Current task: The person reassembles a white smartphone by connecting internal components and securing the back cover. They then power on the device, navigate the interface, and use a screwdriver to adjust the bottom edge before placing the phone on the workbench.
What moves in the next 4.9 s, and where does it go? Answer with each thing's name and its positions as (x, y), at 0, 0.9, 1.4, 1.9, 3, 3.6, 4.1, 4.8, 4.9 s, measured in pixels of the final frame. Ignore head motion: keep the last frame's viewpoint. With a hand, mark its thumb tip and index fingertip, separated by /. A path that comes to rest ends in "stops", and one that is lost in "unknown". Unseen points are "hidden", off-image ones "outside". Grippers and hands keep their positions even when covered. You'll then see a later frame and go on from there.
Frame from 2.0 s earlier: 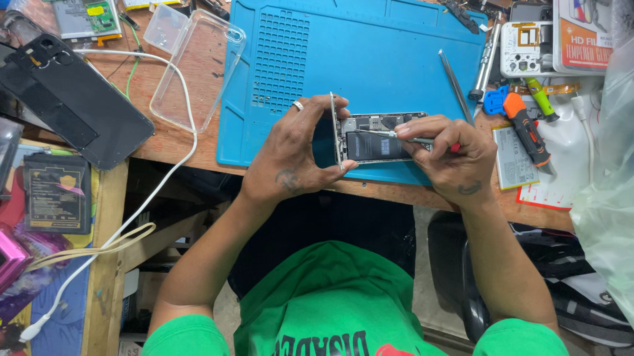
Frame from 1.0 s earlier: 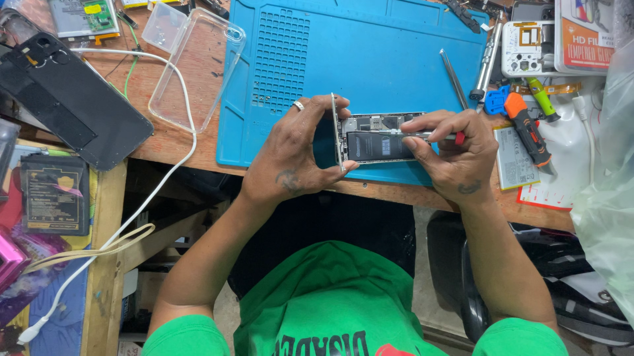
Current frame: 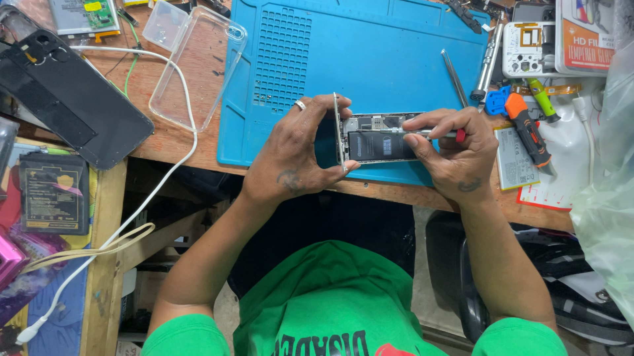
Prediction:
white smartphone: (382, 137) (383, 138) (383, 139) (383, 139) (383, 138) (382, 138) (379, 139) (368, 142) (367, 142)
slim screwdriver with red cap: (417, 133) (418, 134) (416, 135) (417, 133) (417, 129) (417, 129) (384, 125) (381, 118) (382, 119)
right hand: (410, 136)/(435, 131) (411, 140)/(441, 128) (407, 141)/(435, 130) (410, 139)/(440, 128) (409, 131)/(437, 122) (409, 131)/(437, 121) (381, 132)/(388, 107) (356, 119)/(367, 102) (369, 120)/(378, 109)

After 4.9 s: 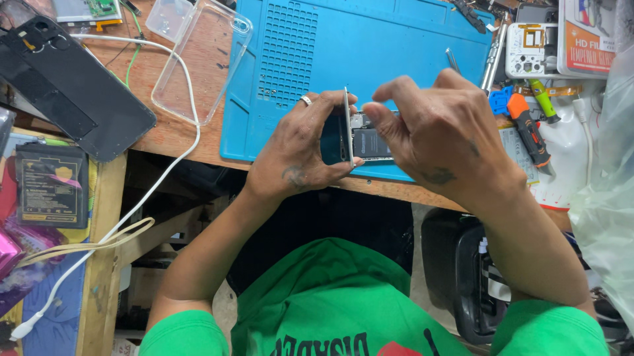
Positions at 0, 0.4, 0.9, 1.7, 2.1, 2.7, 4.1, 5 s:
white smartphone: (372, 140) (368, 140) (390, 137) (393, 139) (390, 137) (393, 140) stops
slim screwdriver with red cap: (390, 116) (393, 118) (479, 107) (552, 152) (552, 152) hidden hidden hidden
left hand: (360, 165)/(352, 100) (360, 167)/(352, 102) (354, 167)/(351, 104) (366, 175)/(359, 98) (358, 178)/(359, 88) (351, 171)/(357, 109) (354, 136)/(335, 84) (385, 131)/(384, 120)
right hand: (375, 117)/(384, 107) (381, 116)/(381, 92) (484, 115)/(497, 108) (408, 202)/(463, 123) (395, 180)/(421, 103) (415, 169)/(413, 107) (413, 168)/(420, 112) (410, 128)/(407, 115)

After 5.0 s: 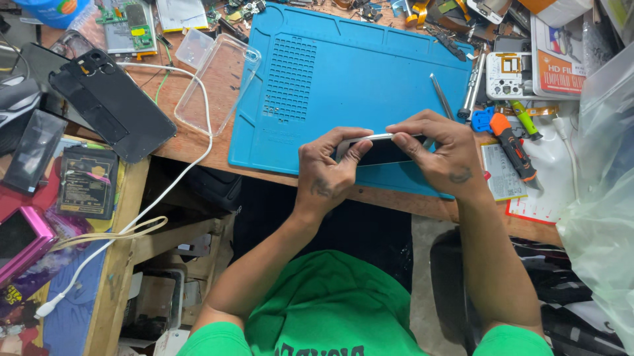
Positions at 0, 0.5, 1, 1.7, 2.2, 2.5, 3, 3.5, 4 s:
white smartphone: (381, 149) (384, 147) (382, 141) (400, 154) (419, 122) (405, 136) (404, 128) (436, 149) (430, 124)
left hand: (371, 141)/(371, 132) (366, 138)/(365, 133) (361, 134)/(359, 129) (413, 115)/(396, 138) (385, 83)/(385, 86) (408, 116)/(400, 107) (388, 109)/(386, 107) (423, 150)/(413, 156) (424, 156)/(423, 137)
right hand: (395, 139)/(392, 128) (410, 134)/(407, 126) (433, 133)/(417, 120) (437, 128)/(427, 124) (447, 121)/(440, 119) (428, 136)/(429, 134) (432, 130)/(435, 127) (470, 114)/(458, 113) (469, 103)/(418, 92)

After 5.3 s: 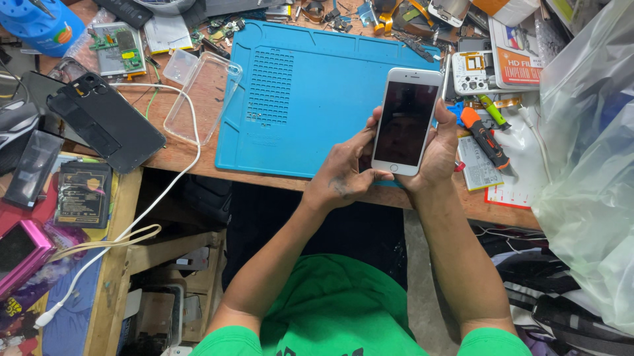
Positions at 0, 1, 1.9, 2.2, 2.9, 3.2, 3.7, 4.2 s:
white smartphone: (406, 122) (406, 120) (399, 115) (390, 108) (374, 104) (367, 110) (387, 102) (353, 127)
left hand: (399, 181)/(388, 124) (397, 179)/(389, 130) (386, 170)/(382, 143) (380, 157)/(377, 119) (339, 123)/(357, 132) (322, 120)/(337, 146) (366, 135)/(370, 124) (353, 160)/(351, 146)
right hand: (444, 103)/(395, 94) (447, 104)/(397, 91) (431, 112)/(387, 104) (376, 146)/(380, 103) (436, 118)/(416, 154) (377, 153)/(363, 130) (386, 124)/(391, 103) (382, 132)/(382, 116)

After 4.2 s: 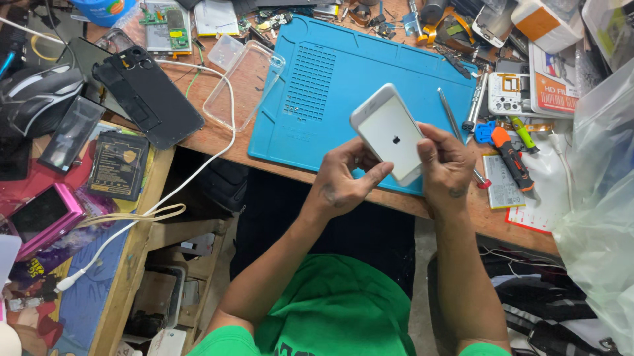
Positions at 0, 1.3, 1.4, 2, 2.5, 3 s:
white smartphone: (393, 134) (329, 113) stops
left hand: (392, 166)/(391, 152) (335, 118)/(335, 99) (340, 119)/(340, 102) (332, 118)/(331, 107) (333, 118)/(331, 109) (335, 121)/(332, 112)
right hand: (421, 143)/(420, 128) (533, 149)/(535, 144) (524, 147)/(528, 139) (489, 165)/(496, 157) (549, 155)/(547, 150) (542, 146)/(542, 134)

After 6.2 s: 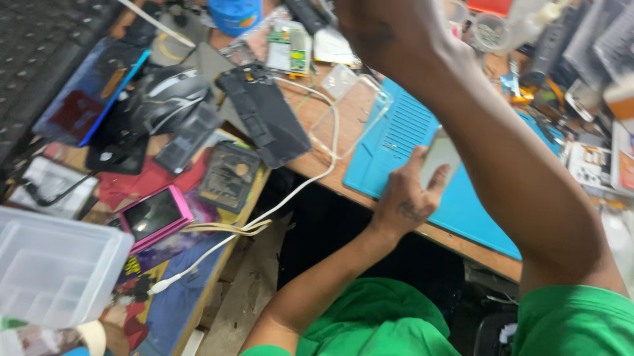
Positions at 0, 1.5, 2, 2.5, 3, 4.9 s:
white smartphone: (441, 161) (427, 162) (428, 160) (428, 157) (433, 156) (435, 156)
thick silver screwdriver with black end: hidden (566, 162) (606, 180) (540, 164) (551, 46) hidden
left hand: (444, 167)/(435, 157) (435, 170)/(425, 165) (436, 170)/(427, 163) stops

